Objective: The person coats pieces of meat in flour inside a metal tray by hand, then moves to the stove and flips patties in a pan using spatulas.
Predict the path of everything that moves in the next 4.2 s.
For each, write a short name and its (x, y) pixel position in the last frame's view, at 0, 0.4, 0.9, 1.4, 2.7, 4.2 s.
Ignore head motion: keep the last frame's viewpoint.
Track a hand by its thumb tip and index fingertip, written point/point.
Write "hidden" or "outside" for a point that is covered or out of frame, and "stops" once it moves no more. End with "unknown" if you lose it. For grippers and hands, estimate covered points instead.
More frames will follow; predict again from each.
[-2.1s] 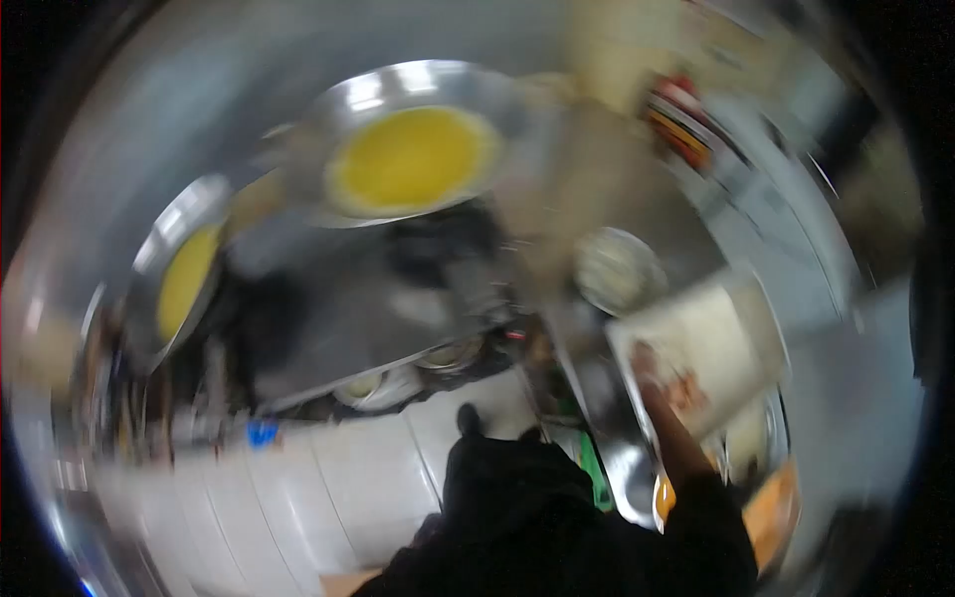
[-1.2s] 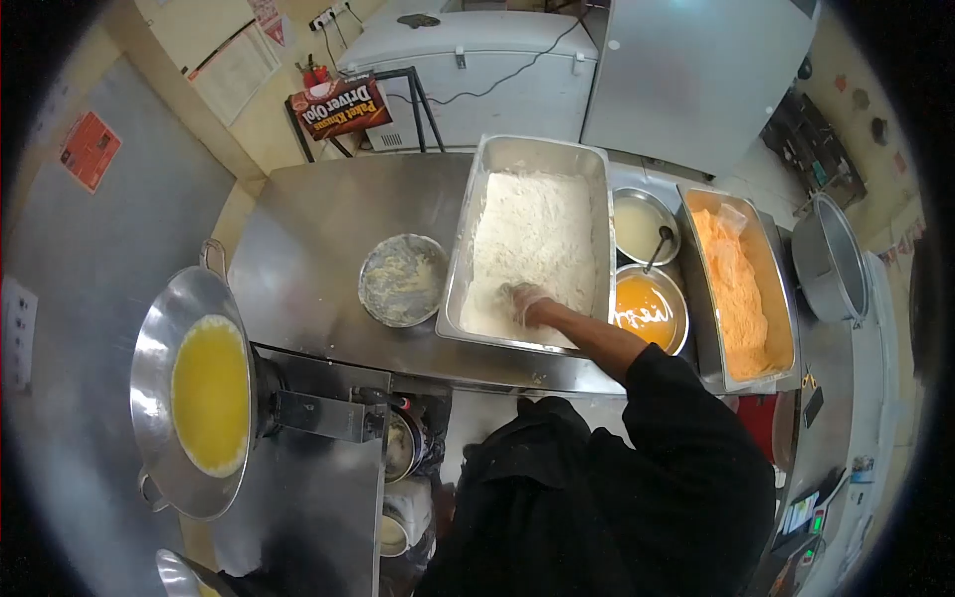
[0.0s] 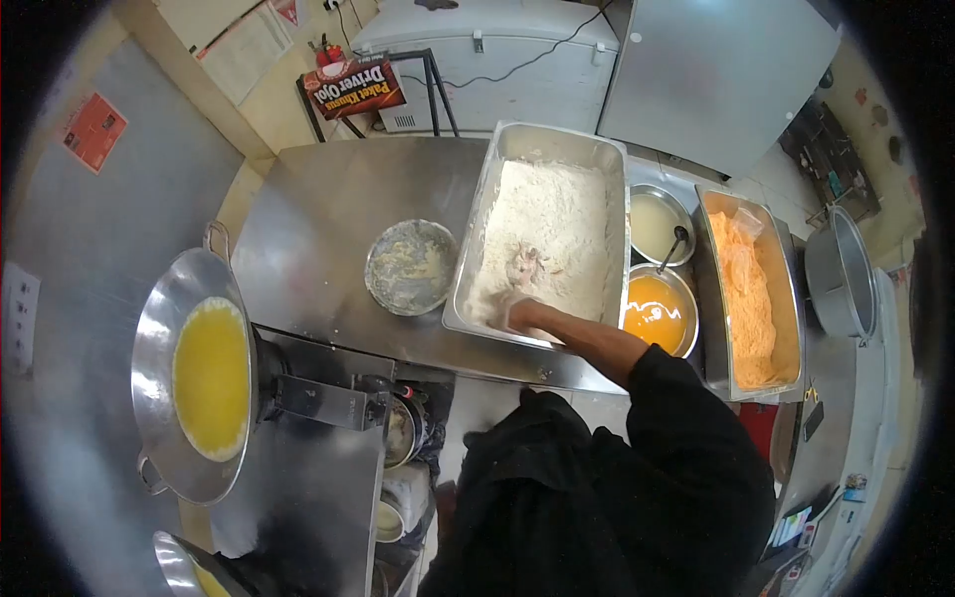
raw chicken pieces: (521, 273) (512, 271) (510, 293) (520, 290) (520, 285) (511, 288)
left hand: (456, 482)/(454, 482) (465, 493)/(461, 495) (463, 488)/(460, 492) (472, 494)/(469, 495) (461, 479)/(463, 477) (475, 491)/(471, 496)
right hand: (487, 323)/(489, 302) (506, 292)/(505, 251) (508, 296)/(502, 281) (546, 333)/(540, 327) (508, 295)/(512, 281) (509, 301)/(505, 268)

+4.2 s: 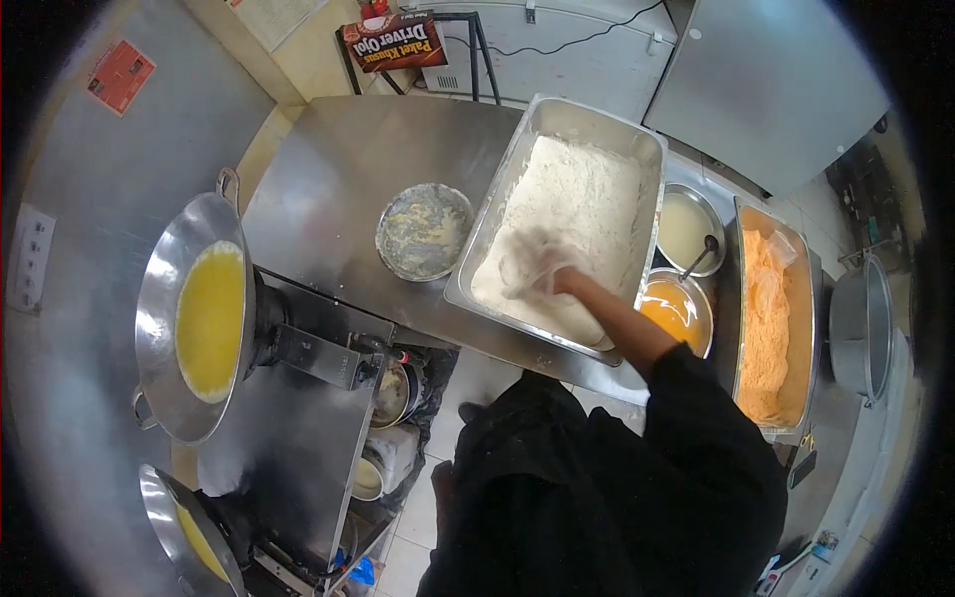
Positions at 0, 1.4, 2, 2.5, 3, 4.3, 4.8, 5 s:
raw chicken pieces: (524, 267) (507, 263) (527, 275) (545, 300) (525, 276) (516, 280) (532, 282) (523, 280)
left hand: (456, 465)/(451, 469) (457, 473)/(456, 469) (440, 462)/(443, 460) (442, 465)/(443, 464) (438, 468)/(438, 465) (445, 471)/(443, 466) (442, 471)/(440, 466) (434, 466)/(434, 465)
right hand: (519, 280)/(521, 246) (509, 284)/(505, 250) (540, 272)/(536, 266) (549, 311)/(557, 302) (492, 283)/(500, 267) (507, 282)/(517, 274) (545, 329)/(554, 301) (529, 300)/(544, 279)

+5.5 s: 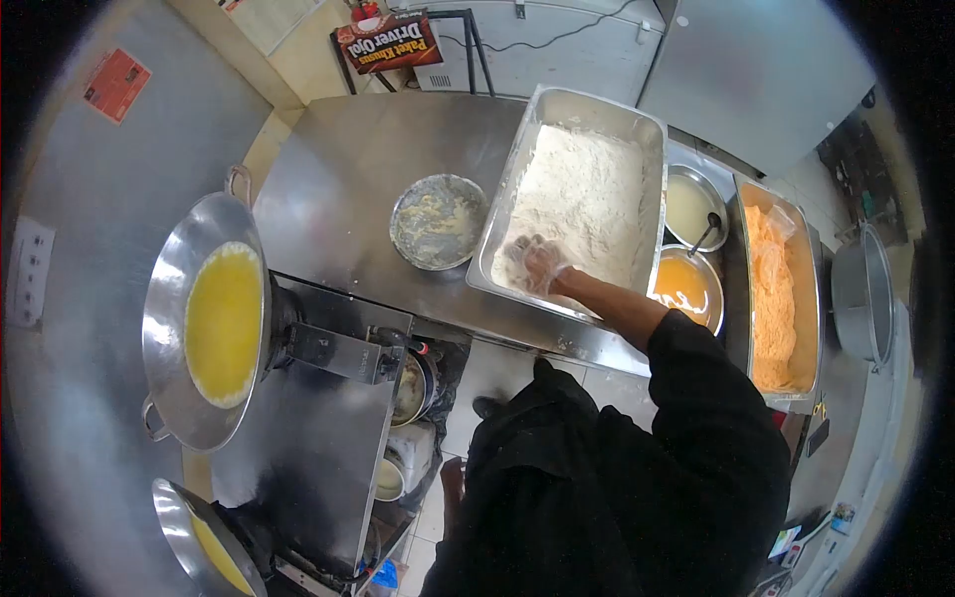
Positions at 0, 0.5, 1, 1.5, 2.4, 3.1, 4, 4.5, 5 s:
raw chicken pieces: (528, 257) (547, 248) (538, 256) (552, 256) (536, 264) (555, 266) (553, 255) (558, 246) (545, 242)
left hand: (463, 464)/(461, 462) (477, 475)/(475, 476) (454, 460)/(457, 457) (468, 475)/(469, 470) (472, 465)/(469, 460) (454, 456)/(456, 456) (469, 460)/(465, 453) (450, 432)/(455, 433) (464, 457)/(462, 452)
right hand: (521, 273)/(516, 244) (546, 218)/(546, 215) (533, 259)/(536, 245) (577, 252)/(569, 229) (520, 285)/(524, 260) (545, 286)/(539, 252) (588, 291)/(594, 287) (556, 277)/(550, 266) (541, 276)/(544, 268)

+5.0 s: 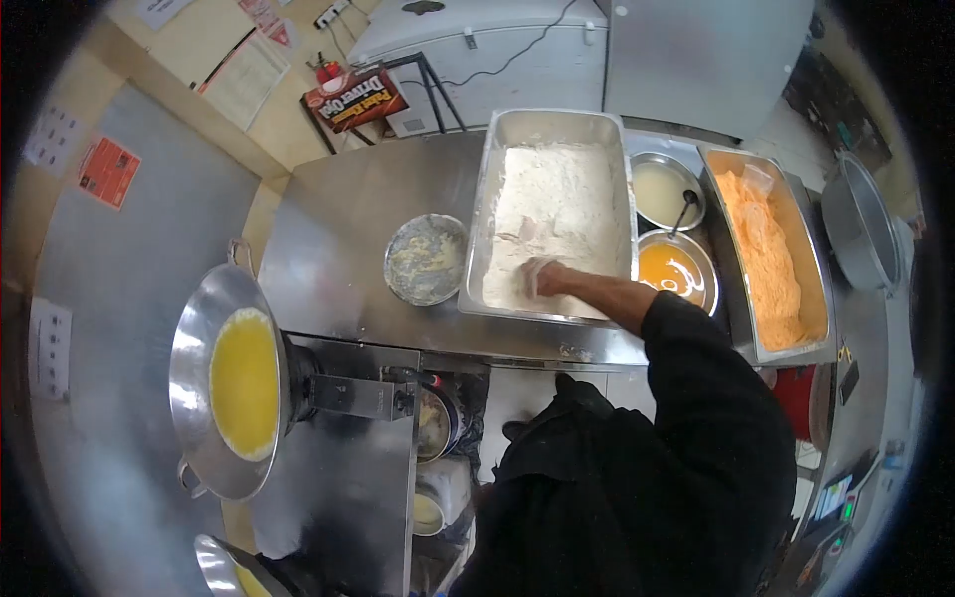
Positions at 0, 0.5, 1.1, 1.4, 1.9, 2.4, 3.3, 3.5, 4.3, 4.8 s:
raw chicken pieces: (528, 258) (519, 258) (557, 264) (546, 274) (535, 276) (537, 274) (527, 275) (531, 273) (546, 263) (551, 280)
left hand: (494, 479)/(491, 474) (494, 479)/(493, 476) (493, 478)/(491, 477) (478, 470)/(482, 472) (495, 482)/(487, 485) (492, 479)/(489, 474) (496, 479)/(492, 480) (498, 479)/(492, 481) (486, 472)/(489, 469) (478, 466)/(482, 465)
right hand: (530, 291)/(532, 283) (512, 266)/(517, 248) (573, 268)/(578, 271) (562, 308)/(561, 301) (530, 287)/(537, 279) (558, 280)/(545, 267) (520, 289)/(523, 272) (521, 281)/(526, 271) (560, 261)/(550, 253) (549, 294)/(554, 280)

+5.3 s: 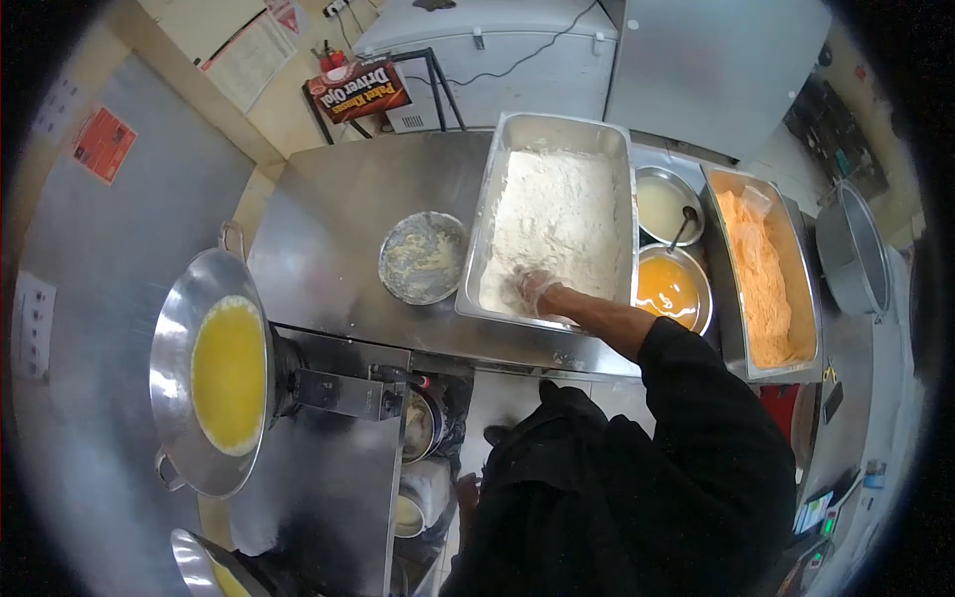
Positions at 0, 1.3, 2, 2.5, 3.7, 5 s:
raw chicken pieces: (525, 285) (549, 283) (583, 286) hidden hidden (562, 291)
left hand: (480, 479)/(477, 481) (486, 482)/(484, 479) (471, 471)/(470, 467) (480, 479)/(478, 476) (514, 478)/(511, 483) (472, 474)/(476, 478)
right hand: (515, 302)/(514, 284) (530, 308)/(531, 281) (579, 295)/(575, 276) (576, 270)/(571, 249) (585, 221)/(584, 218) (573, 310)/(573, 294)

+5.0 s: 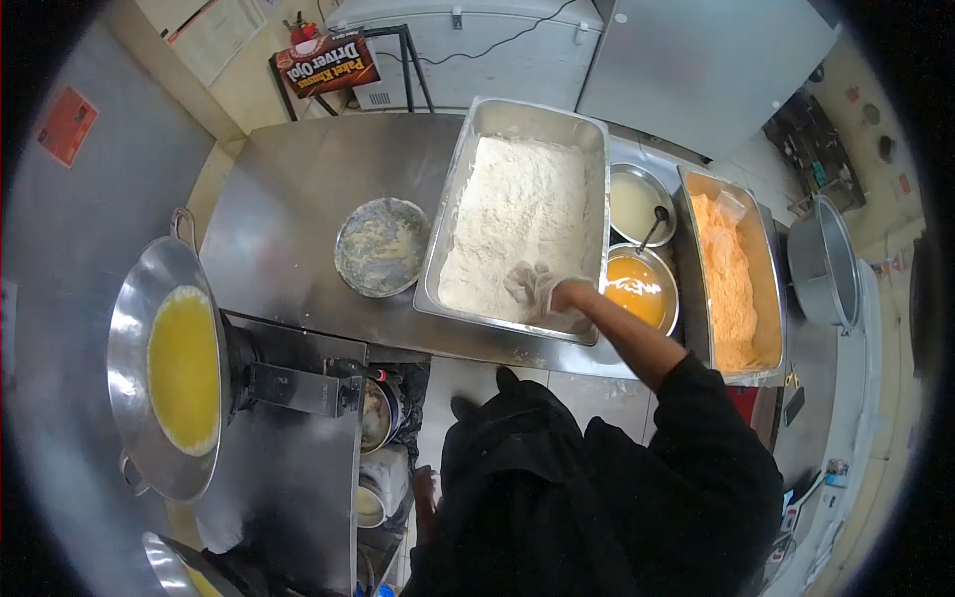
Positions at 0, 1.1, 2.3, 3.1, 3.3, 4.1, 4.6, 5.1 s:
raw chicken pieces: (525, 287) (508, 275) (527, 279) (505, 275) (514, 274) (531, 274) (523, 290) (508, 272)
left hand: (431, 467)/(435, 470) (418, 458)/(422, 458) (424, 453)/(426, 451) (426, 460)/(430, 460) (426, 462)/(429, 462) (428, 446)/(429, 450) stops
right hand: (536, 306)/(536, 290) (519, 277)/(529, 270) (534, 307)/(543, 287) (497, 285)/(506, 274) (508, 269)/(520, 266) (518, 267)/(533, 264) (529, 285)/(543, 283) (505, 284)/(508, 261)

